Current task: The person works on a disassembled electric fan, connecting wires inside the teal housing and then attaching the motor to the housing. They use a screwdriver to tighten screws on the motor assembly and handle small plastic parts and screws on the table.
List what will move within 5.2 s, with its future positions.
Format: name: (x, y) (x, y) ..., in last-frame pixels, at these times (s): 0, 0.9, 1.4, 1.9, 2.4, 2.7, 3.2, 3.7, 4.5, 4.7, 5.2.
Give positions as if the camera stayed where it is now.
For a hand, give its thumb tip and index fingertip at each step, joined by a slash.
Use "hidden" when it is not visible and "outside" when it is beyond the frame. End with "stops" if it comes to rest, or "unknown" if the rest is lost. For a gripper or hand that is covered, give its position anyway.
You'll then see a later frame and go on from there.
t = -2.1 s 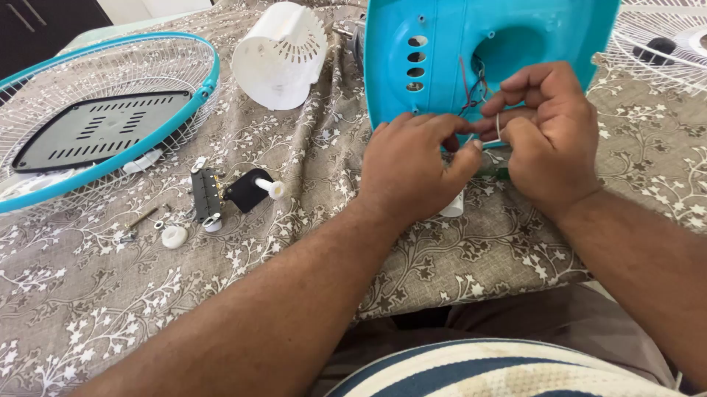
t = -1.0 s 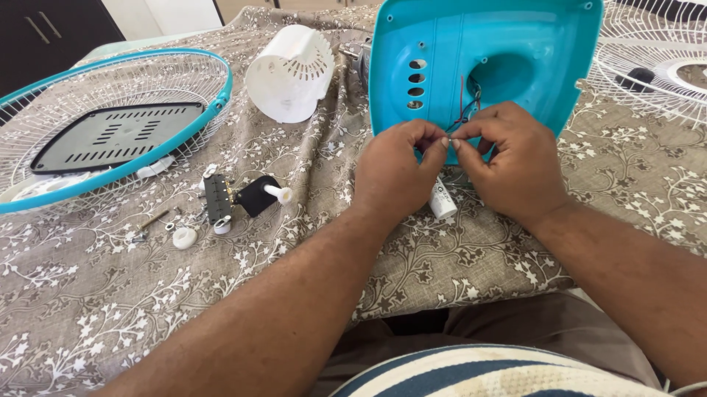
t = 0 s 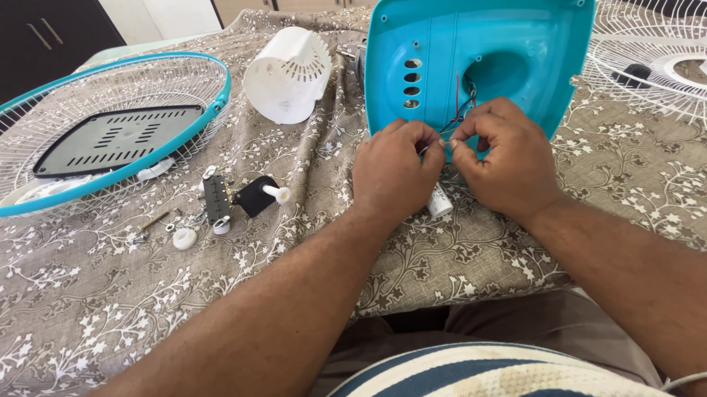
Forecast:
left hand: (439, 146)/(432, 145) (440, 145)/(432, 146) (440, 144)/(433, 145) (421, 130)/(416, 135) (434, 130)/(426, 132) (439, 134)/(435, 132) (451, 148)/(439, 130) (446, 145)/(439, 142) (440, 140)/(436, 138) (440, 146)/(429, 131) (433, 151)/(414, 133)
right hand: (455, 144)/(461, 142) (457, 144)/(461, 140) (457, 142)/(461, 140) (471, 136)/(470, 135) (469, 122)/(477, 123) (461, 129)/(468, 127) (455, 139)/(456, 131) (453, 140)/(461, 134) (456, 140)/(463, 133) (466, 134)/(470, 128) (458, 148)/(462, 130)

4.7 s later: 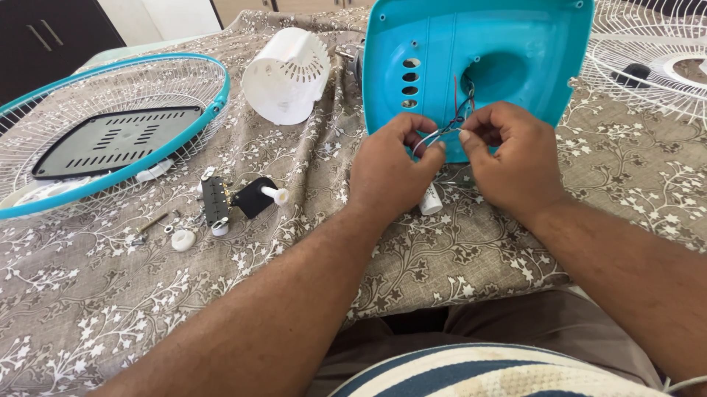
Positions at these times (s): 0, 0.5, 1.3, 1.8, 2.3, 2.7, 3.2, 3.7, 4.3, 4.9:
left hand: (438, 148)/(428, 133) (432, 153)/(413, 134) (440, 152)/(430, 153) (442, 151)/(433, 148) (437, 146)/(431, 146) (447, 143)/(438, 140) (447, 147)/(439, 147) (443, 151)/(437, 149) stops
right hand: (465, 135)/(469, 130) (457, 150)/(460, 131) (449, 147)/(453, 138) (447, 150)/(453, 144) (460, 147)/(466, 145) (451, 143)/(456, 135) (456, 145)/(461, 146) (462, 151)/(468, 151) (455, 151)/(460, 144) (467, 144)/(474, 147)

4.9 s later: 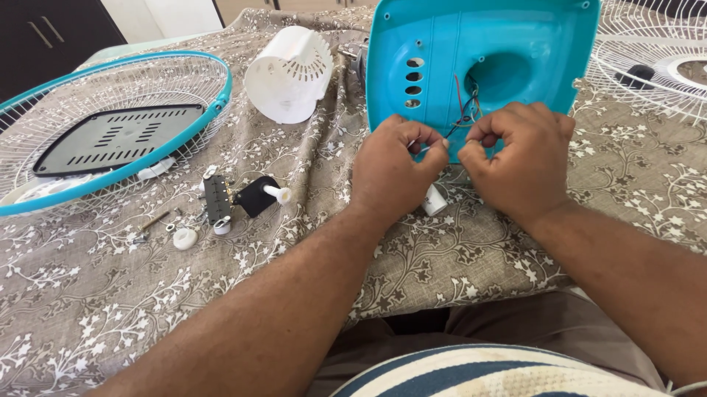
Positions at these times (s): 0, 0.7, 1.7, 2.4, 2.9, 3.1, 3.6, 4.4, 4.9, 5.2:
white cylindrical capacitor with leads: (433, 200) (435, 197) (435, 193) (440, 199) (439, 201) (439, 202) (419, 198) (124, 238) (85, 252) (85, 259)
left hand: (444, 148)/(434, 148) (435, 148)/(429, 122) (429, 147)/(425, 145) (444, 153)/(441, 151) (442, 152)/(439, 152) (444, 153)/(439, 153) (422, 140)/(420, 143) (93, 161)/(104, 163) (116, 251)/(51, 187) (114, 271)/(71, 227)
right hand: (468, 144)/(476, 147) (467, 140)/(472, 141) (496, 129)/(499, 130) (460, 149)/(464, 148) (462, 142)/(471, 150) (466, 142)/(472, 152) (485, 127)/(487, 139) (402, 186)/(420, 189) (353, 235)/(357, 215) (356, 234)/(362, 219)

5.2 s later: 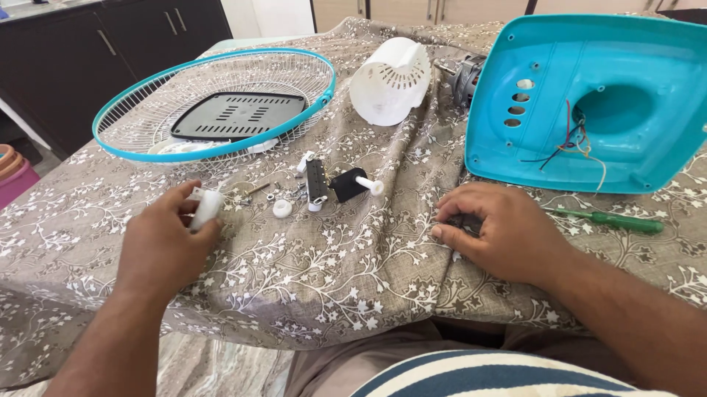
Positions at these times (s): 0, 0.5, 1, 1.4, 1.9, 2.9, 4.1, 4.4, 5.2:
teal fan base housing: (592, 104) (592, 104) (592, 104) (592, 104) (592, 104) (592, 104) (592, 104) (592, 104) (636, 104)
bundle of coloured wires: (576, 141) (576, 141) (576, 141) (576, 141) (576, 141) (578, 143) (588, 135) (599, 131) (671, 123)
left hand: (222, 224)/(196, 181) (207, 228)/(217, 197) (190, 222)/(201, 184) (307, 173)/(317, 158) (524, 191)/(520, 157) (544, 176)/(571, 158) (552, 170)/(543, 168) (542, 166)/(532, 162) (515, 134)/(503, 105)
right hand: (439, 235)/(445, 222) (440, 235)/(446, 222) (447, 227)/(448, 213) (527, 187)/(533, 181) (592, 171)/(631, 143) (579, 169)/(583, 147) (556, 170)/(565, 169) (599, 158)/(606, 143) (703, 133)/outside

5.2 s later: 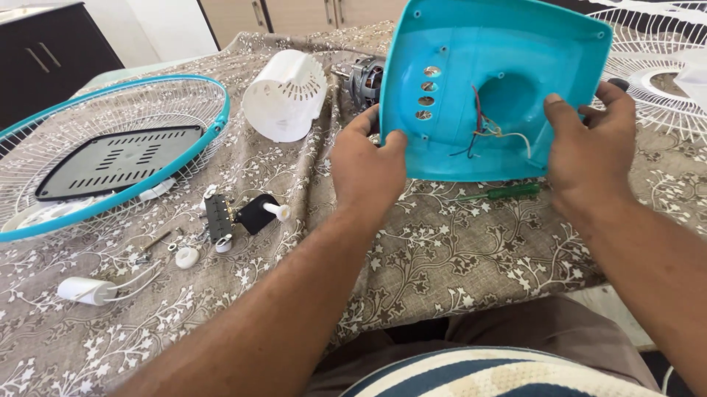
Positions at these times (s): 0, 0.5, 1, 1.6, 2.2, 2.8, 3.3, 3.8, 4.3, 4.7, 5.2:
teal fan base housing: (494, 88) (497, 67) (548, 78) (576, 81) (605, 62) (619, 16) (623, 29) (584, 36) (576, 30) (575, 24) (583, 26)
metal fan motor: (367, 83) (367, 83) (367, 83) (367, 83) (367, 83) (367, 83) (403, 69) (392, 70) stops
left hand: (399, 133)/(384, 107) (389, 117)/(375, 86) (527, 136)/(465, 50) (606, 154)/(534, 73) (454, 130)/(446, 117) (420, 132)/(408, 99) (430, 131)/(431, 93) (423, 135)/(400, 126) (424, 124)/(396, 123) (423, 126)/(398, 127) (423, 129)/(405, 123)
right hand: (551, 104)/(596, 86) (591, 65)/(613, 49) (600, 88)/(595, 83) outside/(628, 29) (596, 51)/(616, 18) (674, 41)/(702, 9) (695, 30)/outside (673, 24)/(654, 21) (666, 20)/(664, 7) (666, 18)/outside (667, 26)/outside

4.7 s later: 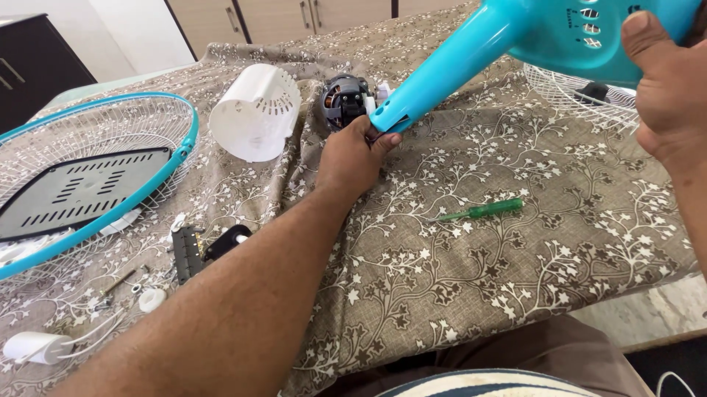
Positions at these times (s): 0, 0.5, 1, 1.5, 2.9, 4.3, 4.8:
teal fan base housing: (547, 31) (554, 33) (582, 72) (580, 88) (522, 148) (534, 144) (535, 143)
bundle of coloured wires: hidden hidden hidden hidden (546, 184) (577, 136) (574, 153)
left hand: (400, 137)/(376, 138) (400, 141)/(382, 134) (398, 141)/(372, 149) (386, 132)/(372, 144) (387, 141)/(374, 142) (390, 148)/(378, 138) (392, 153)/(377, 137)
right hand: (635, 25)/outside (636, 33)/outside (587, 64)/(630, 64) (582, 66)/(610, 79) (530, 162)/(536, 175) (598, 116)/(584, 127) (589, 143)/(589, 141)

